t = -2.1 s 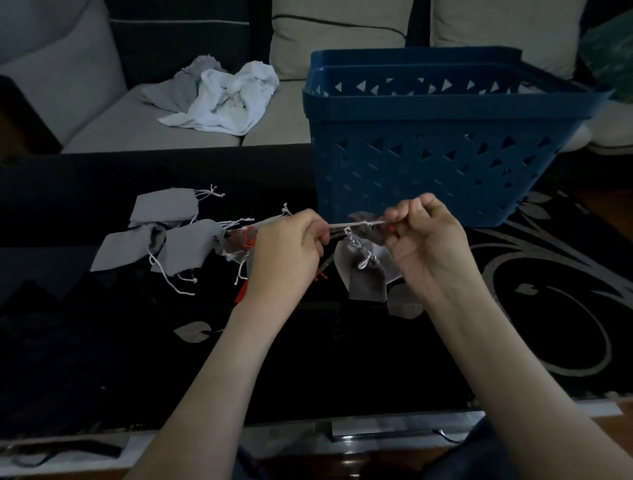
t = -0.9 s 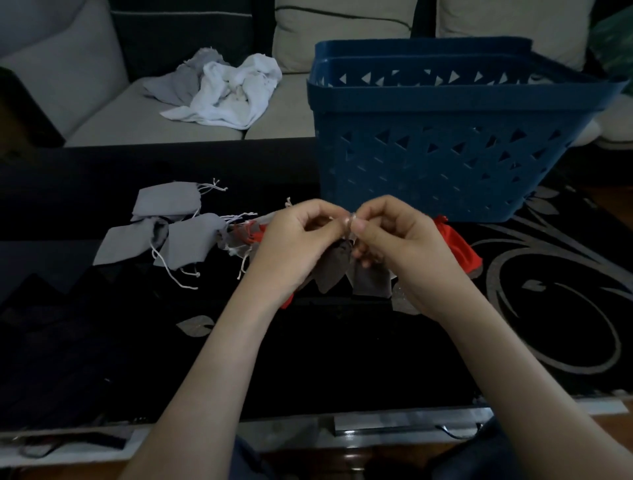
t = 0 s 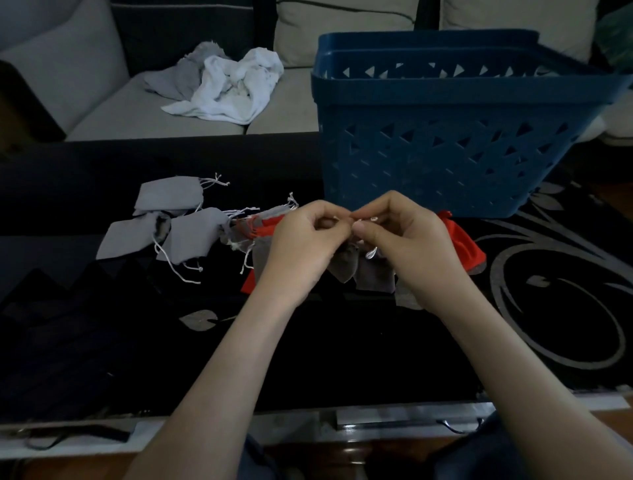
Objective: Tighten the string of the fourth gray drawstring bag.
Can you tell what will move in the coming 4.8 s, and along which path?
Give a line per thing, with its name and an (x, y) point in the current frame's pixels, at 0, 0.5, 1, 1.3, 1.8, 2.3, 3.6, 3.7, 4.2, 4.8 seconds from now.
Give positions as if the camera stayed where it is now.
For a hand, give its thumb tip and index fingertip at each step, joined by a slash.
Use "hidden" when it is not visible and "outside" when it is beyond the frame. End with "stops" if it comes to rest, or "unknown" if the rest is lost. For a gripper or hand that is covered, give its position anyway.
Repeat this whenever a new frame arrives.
dark gray drawstring bag: (342, 262) (372, 264) (346, 254) (356, 252) (348, 269) (356, 274) (357, 278) (368, 277) (365, 267) (360, 273)
left hand: (355, 219)/(361, 219) (367, 235)/(375, 233) (347, 206)/(359, 213) (352, 202)/(370, 206) (359, 220)/(355, 217) (358, 223)/(370, 223) (360, 232)/(365, 228) (364, 228)/(369, 228) (357, 217)/(369, 214) (364, 215)/(361, 229)
right hand: (352, 225)/(354, 221) (368, 214)/(368, 218) (360, 222)/(350, 217) (364, 222)/(361, 234) (382, 214)/(377, 232) (364, 219)/(365, 209) (376, 226)/(374, 236) (370, 225)/(365, 233) (362, 225)/(364, 217) (360, 226)/(361, 218)

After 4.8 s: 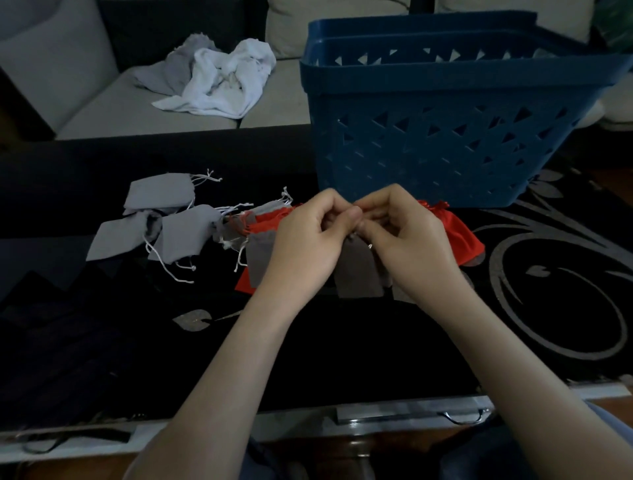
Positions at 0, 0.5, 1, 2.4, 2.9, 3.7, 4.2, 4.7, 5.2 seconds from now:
dark gray drawstring bag: (356, 268) (352, 266) (356, 260) (348, 260) (366, 260) (363, 267) (358, 265) (368, 270) (376, 258)
left hand: (358, 208)/(356, 222) (355, 207)/(359, 218) (357, 203)/(366, 207) (350, 209)/(362, 207) (367, 194)/(376, 199) (365, 213)/(377, 212) (367, 234)/(366, 231) (362, 229)/(360, 224) (363, 213)/(361, 211)
right hand: (355, 219)/(355, 211) (365, 211)/(368, 216) (359, 214)/(354, 211) (355, 215)/(363, 226) (361, 212)/(354, 219) (365, 228)/(360, 237) (361, 233)/(362, 240) (362, 226)/(361, 232) (367, 216)/(360, 216)

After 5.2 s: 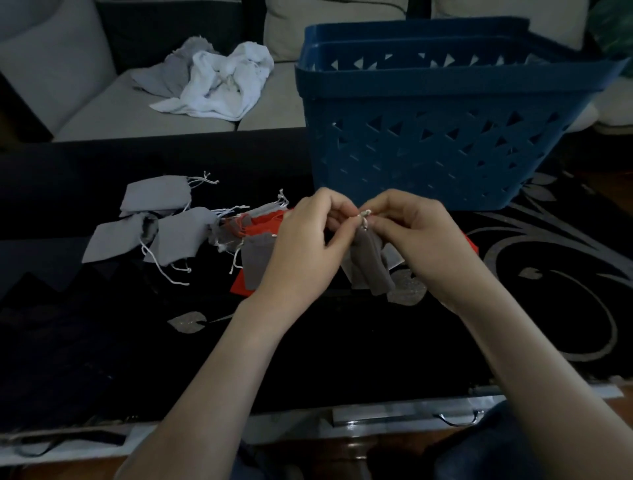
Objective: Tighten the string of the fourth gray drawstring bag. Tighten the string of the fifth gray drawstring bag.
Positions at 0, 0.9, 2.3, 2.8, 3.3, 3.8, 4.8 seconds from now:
dark gray drawstring bag: (370, 260) (350, 255) (371, 273) (350, 264) (359, 271) (370, 280) (370, 280)
dark gray drawstring bag: (257, 260) (257, 260) (257, 260) (252, 260) (246, 261) (287, 263) (340, 266)
left hand: (357, 216)/(356, 214) (355, 213)/(347, 222) (365, 275)/(350, 285) (270, 237)/(261, 210) (261, 236)/(259, 231) (297, 216)/(294, 253) (329, 208)/(330, 217)
right hand: (361, 219)/(354, 219) (360, 220)/(359, 219) (374, 256)/(367, 222) (350, 249)/(335, 206) (295, 244)/(288, 209) (330, 219)/(316, 228) (382, 228)/(374, 235)

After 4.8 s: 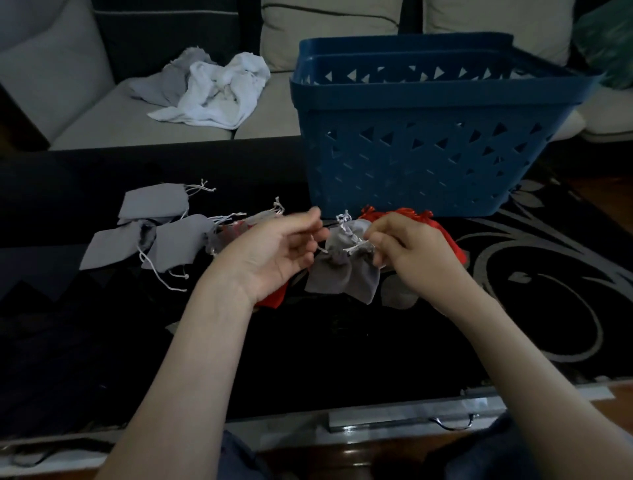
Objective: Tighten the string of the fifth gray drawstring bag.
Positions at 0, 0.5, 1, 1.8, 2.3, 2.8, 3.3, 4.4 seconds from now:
dark gray drawstring bag: (329, 271) (342, 287) (376, 298) (353, 273) (347, 271) (338, 276) (354, 273) (356, 263)
left hand: (322, 216)/(322, 224) (340, 237)/(345, 258) (356, 273)/(369, 263) (333, 234)/(338, 255) (338, 223)/(349, 236) (336, 219)/(340, 232) (345, 236)/(347, 235) (345, 226)/(346, 223)
right hand: (373, 234)/(366, 242) (345, 238)/(335, 233) (334, 238)/(325, 225) (344, 233)/(339, 208) (331, 240)/(332, 209) (330, 240)/(334, 201) (351, 239)/(369, 201) (353, 226)/(352, 233)

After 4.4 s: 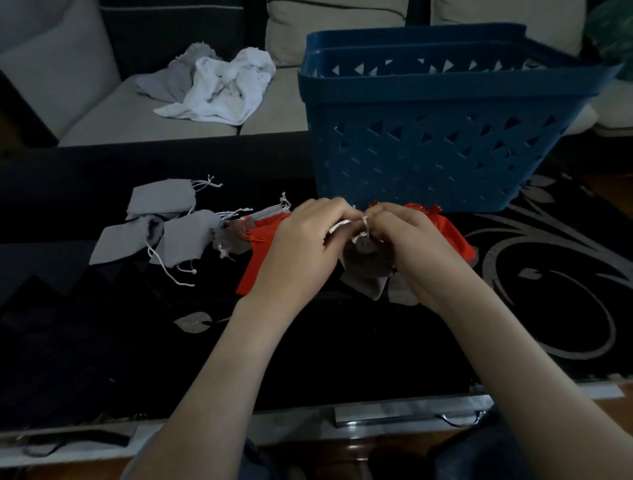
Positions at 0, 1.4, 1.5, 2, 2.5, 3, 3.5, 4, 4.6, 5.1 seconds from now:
dark gray drawstring bag: (367, 257) (348, 279) (350, 262) (338, 265) (345, 254) (343, 266) (354, 273) (344, 255) (345, 262) (356, 275)
left hand: (355, 220)/(356, 218) (354, 215)/(354, 227) (354, 211)/(355, 221) (349, 221)/(357, 220) (354, 213)/(362, 203) (355, 223)/(360, 230) (363, 229)/(369, 241) (346, 204)/(364, 212) (355, 209)/(368, 208) (361, 224)/(372, 231)
right hand: (363, 221)/(363, 227) (350, 230)/(345, 231) (352, 230)/(348, 234) (353, 220)/(353, 228) (356, 217)/(358, 226) (355, 220)/(358, 213) (352, 211)/(355, 214) (355, 216)/(346, 213) (371, 227)/(381, 250) (381, 217)/(380, 228)

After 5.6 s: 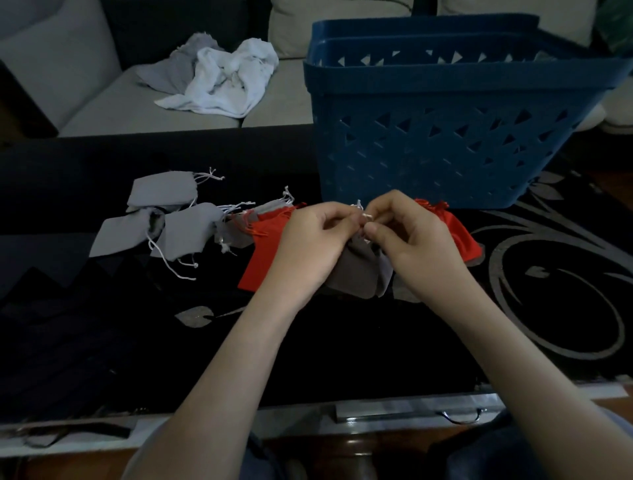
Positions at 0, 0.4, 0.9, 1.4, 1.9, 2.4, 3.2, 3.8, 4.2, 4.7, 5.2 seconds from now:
dark gray drawstring bag: (353, 268) (353, 271) (356, 269) (356, 267) (365, 279) (359, 266) (391, 271) (372, 269) (369, 271) (360, 262) (369, 263)
left hand: (360, 216)/(375, 217) (364, 216)/(371, 222) (353, 217)/(369, 222) (360, 213)/(371, 222) (367, 228)/(376, 235) (364, 208)/(374, 213) (373, 222)/(383, 218) (359, 228)/(361, 227) (355, 234)/(356, 229) (353, 216)/(356, 211) (360, 221)/(364, 219)
right hand: (364, 225)/(363, 220) (364, 226)/(359, 222) (360, 224)/(370, 228) (366, 216)/(362, 214) (380, 215)/(377, 218) (358, 223)/(366, 236) (379, 223)/(379, 241) (360, 233)/(363, 237) (361, 231)/(358, 237) (364, 219)/(346, 215) (368, 218)/(366, 223)

